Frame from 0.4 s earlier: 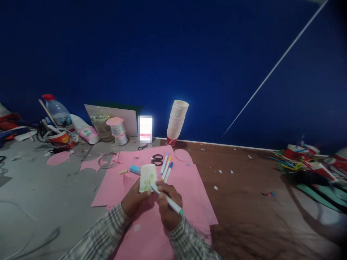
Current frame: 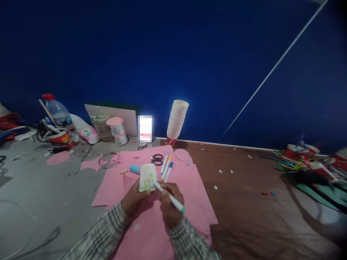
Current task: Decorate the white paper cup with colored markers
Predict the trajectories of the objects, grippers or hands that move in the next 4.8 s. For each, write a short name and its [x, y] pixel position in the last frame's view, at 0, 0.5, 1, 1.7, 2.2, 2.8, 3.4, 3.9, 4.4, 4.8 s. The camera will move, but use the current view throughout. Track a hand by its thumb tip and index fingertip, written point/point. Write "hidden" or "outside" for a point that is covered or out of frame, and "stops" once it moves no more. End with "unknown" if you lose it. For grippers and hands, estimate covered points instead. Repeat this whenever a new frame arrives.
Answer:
white paper cup with green leaf drawing: [148, 178] [148, 178] [147, 178] [148, 178] [148, 178] [148, 178] [148, 174] [146, 174] [147, 174] [140, 172]
white marker with green end: [169, 196] [167, 198] [167, 198] [169, 197] [169, 196] [170, 196] [172, 197] [161, 209] [157, 212] [154, 218]
green marker cap: hidden hidden hidden hidden hidden hidden [144, 191] [144, 191] [141, 190] [136, 190]
left hand: [152, 192]/[154, 177] [152, 192]/[153, 177] [152, 192]/[153, 178] [152, 192]/[153, 177] [152, 192]/[153, 177] [152, 193]/[153, 178] [140, 184]/[150, 178] [134, 179]/[149, 177] [137, 176]/[148, 175] [130, 173]/[144, 176]
right hand: [163, 191]/[160, 187] [162, 191]/[159, 188] [162, 192]/[159, 188] [163, 190]/[160, 187] [164, 190]/[160, 187] [165, 189]/[161, 187] [168, 193]/[165, 180] [152, 209]/[153, 191] [147, 215]/[148, 195] [145, 226]/[137, 201]

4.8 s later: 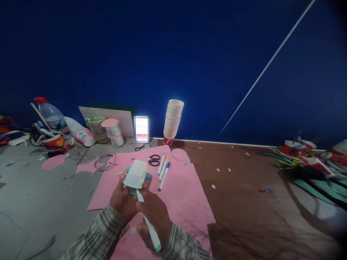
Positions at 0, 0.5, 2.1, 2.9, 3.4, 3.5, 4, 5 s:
white marker with green end: [149, 221] [158, 206] [157, 204] [154, 206] [154, 206] [154, 206] [154, 206] [159, 204]
left hand: [126, 175]/[141, 178] [128, 177]/[143, 177] [124, 177]/[137, 179] [125, 177]/[139, 184] [125, 177]/[140, 184] [125, 177]/[141, 183] [126, 177]/[141, 183] [124, 177]/[141, 187]
right hand: [140, 229]/[132, 204] [150, 207]/[149, 191] [148, 211]/[146, 192] [148, 205]/[147, 193] [148, 205]/[147, 192] [148, 205]/[147, 192] [148, 204]/[147, 193] [153, 205]/[153, 187]

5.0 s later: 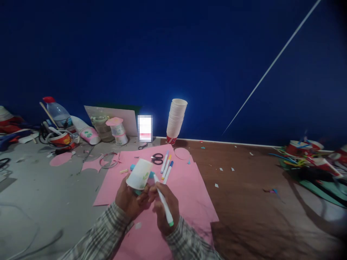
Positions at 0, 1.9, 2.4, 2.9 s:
white paper cup with green leaf drawing: [139, 175] [129, 168] [128, 171] [146, 197]
white marker with green end: [163, 200] [154, 185] [144, 194] [160, 166]
green marker cap: [138, 192] [129, 194] [134, 191] hidden
left hand: [129, 174]/[145, 184] [127, 173]/[138, 174] [125, 175]/[138, 177] [139, 211]/[149, 187]
right hand: [157, 201]/[157, 184] [149, 190]/[146, 179] [138, 196]/[136, 188] [158, 180]/[159, 173]

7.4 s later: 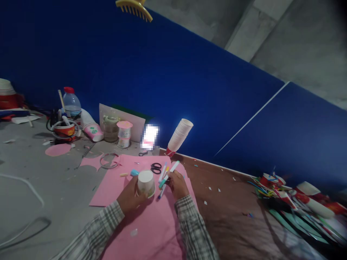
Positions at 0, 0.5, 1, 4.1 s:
white paper cup with green leaf drawing: [146, 183] [149, 189] [151, 194] [150, 203]
white marker with green end: [170, 173] hidden hidden [154, 166]
green marker cap: [162, 183] hidden hidden [155, 175]

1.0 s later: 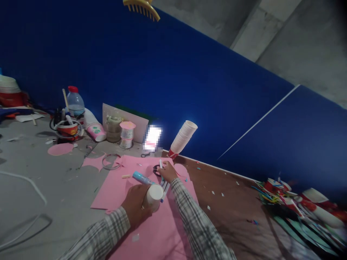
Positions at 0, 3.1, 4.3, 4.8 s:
white paper cup with green leaf drawing: [153, 197] [152, 206] [152, 202] [149, 200]
pink paper circle: hidden [153, 194] [130, 174] [128, 169]
left hand: [152, 208]/[154, 189] [155, 209]/[154, 180] [129, 176]/[133, 175] [128, 174]/[128, 171]

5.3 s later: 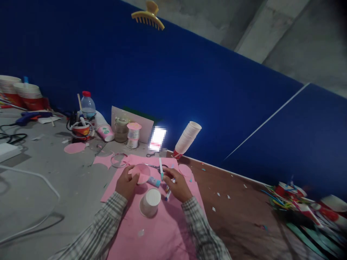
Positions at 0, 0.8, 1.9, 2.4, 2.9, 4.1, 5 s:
pink paper circle: [140, 173] [148, 181] [148, 181] [148, 181] hidden [152, 178] [156, 174]
blue glue stick: [153, 182] [170, 175] [161, 175] [183, 165] [177, 167] [165, 166] [171, 168]
blue glue stick cap: hidden [159, 173] [150, 180] hidden hidden [141, 175] [153, 180]
left hand: [138, 174]/[136, 166] [141, 177]/[140, 169] [148, 184]/[149, 180] unknown
right hand: [164, 176]/[162, 169] [171, 177]/[172, 173] [163, 175]/[163, 173] [184, 168]/[181, 164] [177, 171]/[175, 167] [168, 177]/[168, 170] [170, 174]/[169, 168]

